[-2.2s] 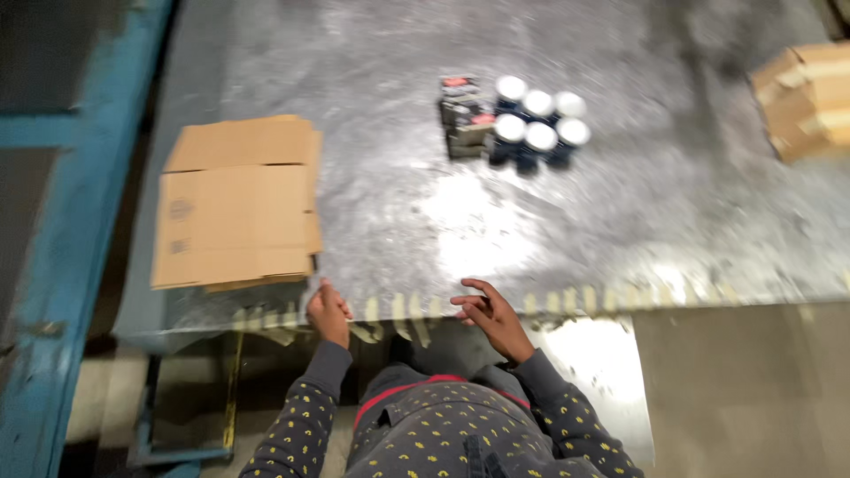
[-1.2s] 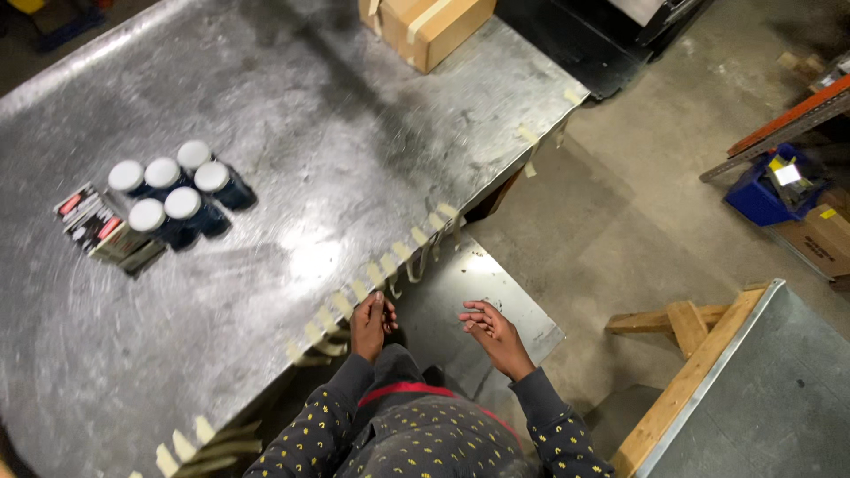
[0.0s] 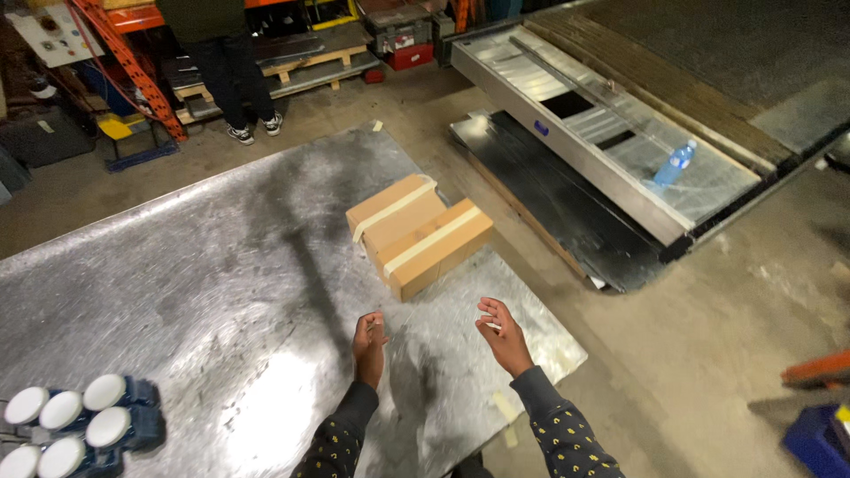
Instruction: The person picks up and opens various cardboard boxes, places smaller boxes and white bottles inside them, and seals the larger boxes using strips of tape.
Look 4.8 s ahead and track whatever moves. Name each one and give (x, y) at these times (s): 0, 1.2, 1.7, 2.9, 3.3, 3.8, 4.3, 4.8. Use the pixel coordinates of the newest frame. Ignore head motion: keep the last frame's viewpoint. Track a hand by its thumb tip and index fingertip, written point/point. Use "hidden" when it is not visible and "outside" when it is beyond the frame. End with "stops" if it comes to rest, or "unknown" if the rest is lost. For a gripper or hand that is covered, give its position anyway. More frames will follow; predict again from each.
long narrow cardboard box: (437, 247) (431, 265) (410, 305) outside outside outside outside outside
strip of masking tape: (433, 238) (428, 259) (409, 302) outside outside outside outside outside
left hand: (378, 318)/(384, 318) (405, 255)/(372, 256) (371, 309)/(339, 312) outside outside outside outside outside
right hand: (477, 322)/(482, 300) (461, 226)/(472, 215) (441, 274)/(451, 252) outside outside outside outside outside

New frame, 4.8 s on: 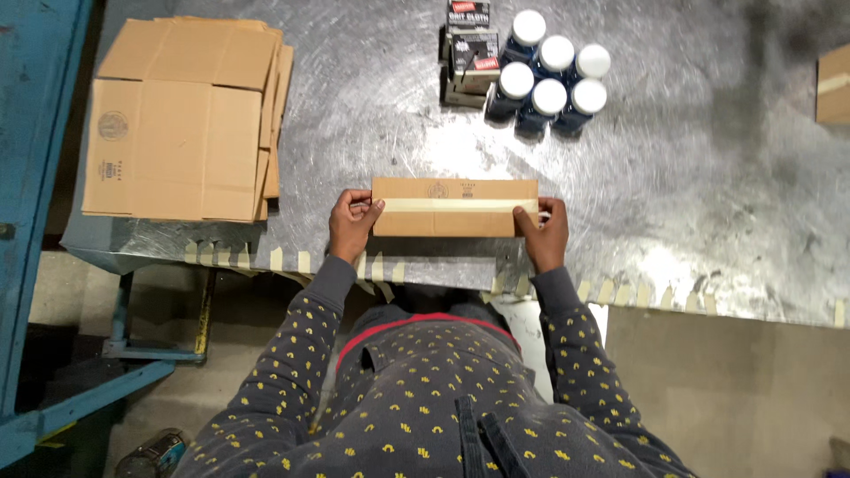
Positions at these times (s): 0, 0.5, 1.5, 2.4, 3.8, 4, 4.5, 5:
strip of masking tape: (454, 204) (457, 202) (463, 198) (562, 194) (536, 332) (474, 300) (467, 294) (465, 297)
left hand: (381, 201)/(369, 193) (375, 195)/(371, 193) (375, 192)/(379, 195) (432, 221)/(436, 203) (456, 246)/(462, 223) (460, 291)/(466, 283) (471, 303)/(482, 283) (468, 290)/(486, 268)
right hand: (515, 207)/(540, 198) (523, 204)/(545, 204) (419, 213)/(423, 185) (606, 179)/(604, 176) (541, 332)/(549, 326) (483, 297)/(484, 304) (465, 293)/(468, 299) (460, 316)/(466, 313)

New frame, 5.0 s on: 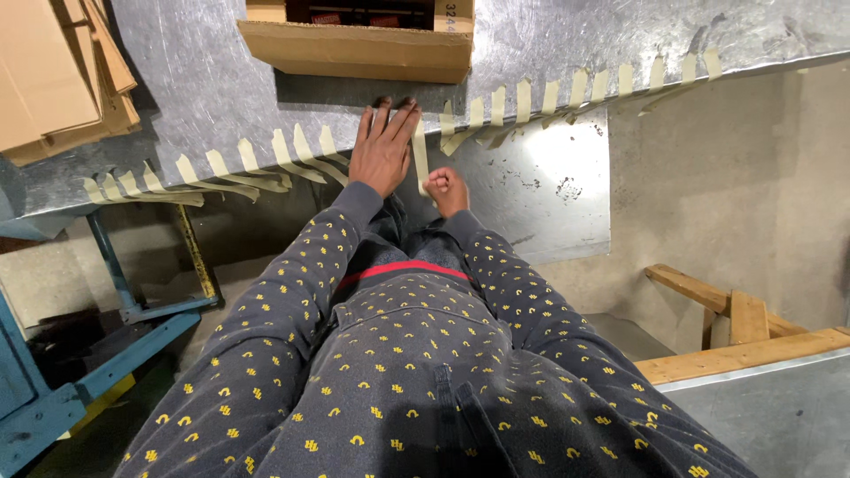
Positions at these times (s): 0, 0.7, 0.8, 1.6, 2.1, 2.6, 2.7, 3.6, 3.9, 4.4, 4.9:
long narrow cardboard box: (359, 37) (352, 26) (343, 19) (302, 18) (270, 13) stops
strip of masking tape: (421, 157) (403, 125) stops
small black grit cloth box: hidden hidden hidden (305, 57) (343, 64) (329, 68) (324, 70) (322, 69) (314, 69) outside outside
small black grit cloth box: hidden (380, 36) (380, 36) (380, 36) (370, 40) (381, 57) (378, 58) (378, 68) (359, 41) outside outside
left hand: (410, 142)/(421, 107) (315, 18)/(320, 31) (324, 29)/(328, 22) (315, 68)/outside (343, 92)/(316, 71) (328, 83)/(311, 73) (325, 84)/(306, 67) (318, 89)/(313, 55) (310, 91)/(304, 55) (267, 7)/outside outside
right hand: (426, 182)/(433, 176) (454, 41)/(445, 36) (424, 28)/(411, 26) (369, 41)/(384, 12) (372, 47)/(402, 5) (377, 73)/(412, 51) (381, 68)/(410, 48) (384, 76)/(385, 44) (383, 54)/(370, 16) outside outside

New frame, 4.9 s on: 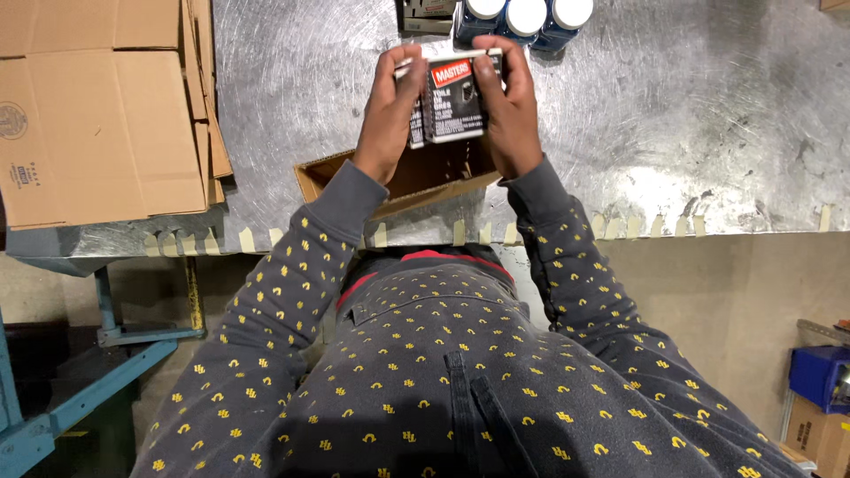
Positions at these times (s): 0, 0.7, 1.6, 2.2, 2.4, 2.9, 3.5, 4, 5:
long narrow cardboard box: (405, 177) (405, 177) (407, 174) (412, 169) (423, 167) (447, 155) (460, 160) (461, 178) (453, 167)
strip of masking tape: hidden hidden hidden hidden hidden hidden (451, 208) (458, 192) (440, 176)
small black grit cloth box: (414, 106) (424, 90) stops
small black grit cloth box: (456, 97) (430, 52) stops
left hand: (408, 62)/(421, 57) (425, 33)/(406, 52) (310, 118)/(303, 102) (295, 189)/(310, 179) (298, 172)/(320, 164) (318, 147)/(333, 143) (367, 165)/(358, 156) (381, 166)/(368, 155) (362, 159)/(352, 140)
right hand: (478, 61)/(477, 47) (452, 56)/(465, 36) (505, 152)/(497, 144) (523, 160)/(507, 152) (536, 167)/(520, 153) (534, 157)/(537, 135) (544, 157)/(541, 154) (564, 141)/(545, 151) (529, 140)/(542, 135)

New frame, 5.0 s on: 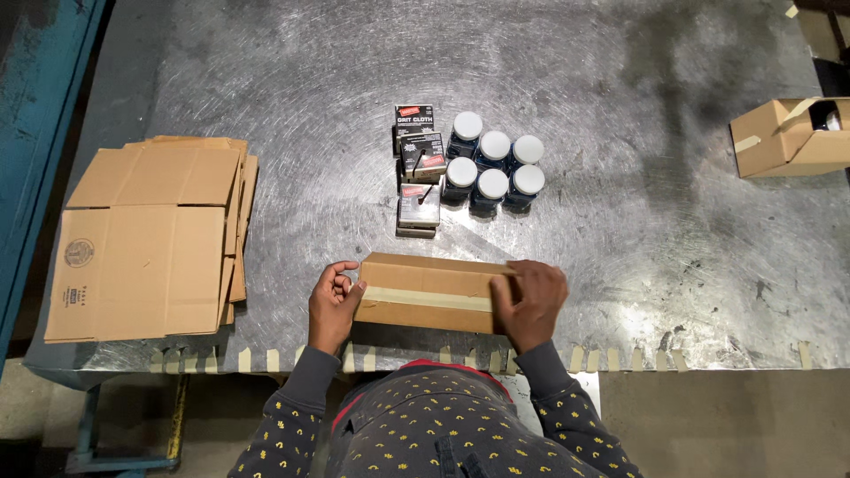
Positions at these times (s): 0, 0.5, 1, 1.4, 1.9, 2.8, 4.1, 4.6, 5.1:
long narrow cardboard box: (436, 293) (438, 273) (441, 272) (428, 278) (428, 278) (428, 277) (427, 274) (429, 281) (429, 281)
strip of masking tape: (428, 300) (435, 269) (443, 270) (444, 278) (450, 282) (496, 265) (717, 301) (535, 337) (441, 383)
left hand: (361, 284)/(354, 268) (355, 279)/(355, 261) (381, 263)/(385, 248) (394, 274)/(396, 254) (425, 295)/(431, 274) (426, 328)/(436, 268) (409, 303)/(415, 276) (465, 370)/(469, 344) (449, 412)/(453, 375)
right hand: (503, 272)/(514, 268) (436, 305)/(437, 271) (414, 297)/(426, 267) (429, 286)/(419, 272) (425, 303)/(419, 274) (511, 261)/(512, 254) (783, 287)/(765, 294) (536, 332)/(551, 340) (451, 369)/(468, 346)

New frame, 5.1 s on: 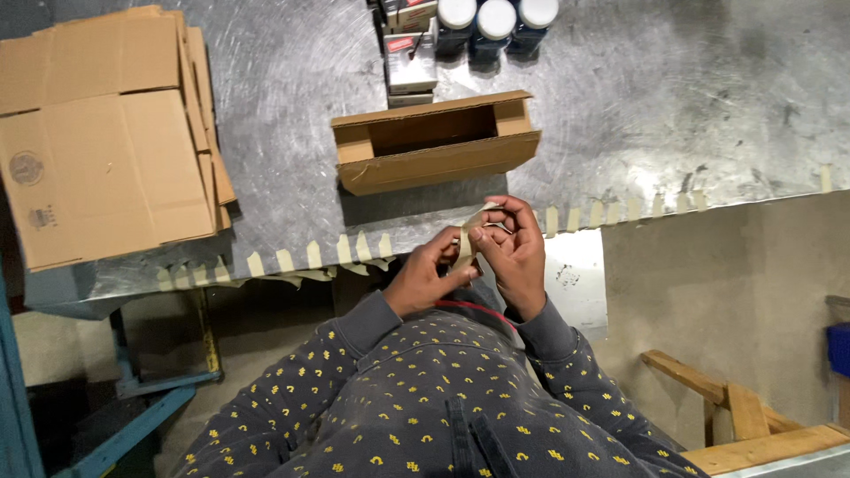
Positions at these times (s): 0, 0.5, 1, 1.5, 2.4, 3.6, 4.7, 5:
long narrow cardboard box: (434, 143) (434, 143) (434, 143) (434, 143) (430, 142) (413, 171) (190, 160) (67, 155)
strip of masking tape: (467, 239) (442, 262) (440, 278) (437, 243) stops
left hand: (476, 271)/(475, 235) (446, 291)/(459, 297) (454, 303)/(456, 305) (430, 268)/(426, 255) (384, 157)/(384, 146) (331, 192)/(293, 147) (150, 279)/(126, 267) (123, 239)/(111, 241)
right hand: (474, 226)/(490, 201) (451, 222)/(457, 218) (430, 235)/(432, 230) (430, 232)/(440, 209) (479, 122)/(469, 117) (524, 161)/(510, 136) (420, 191)/(398, 172) (389, 246)/(367, 226)

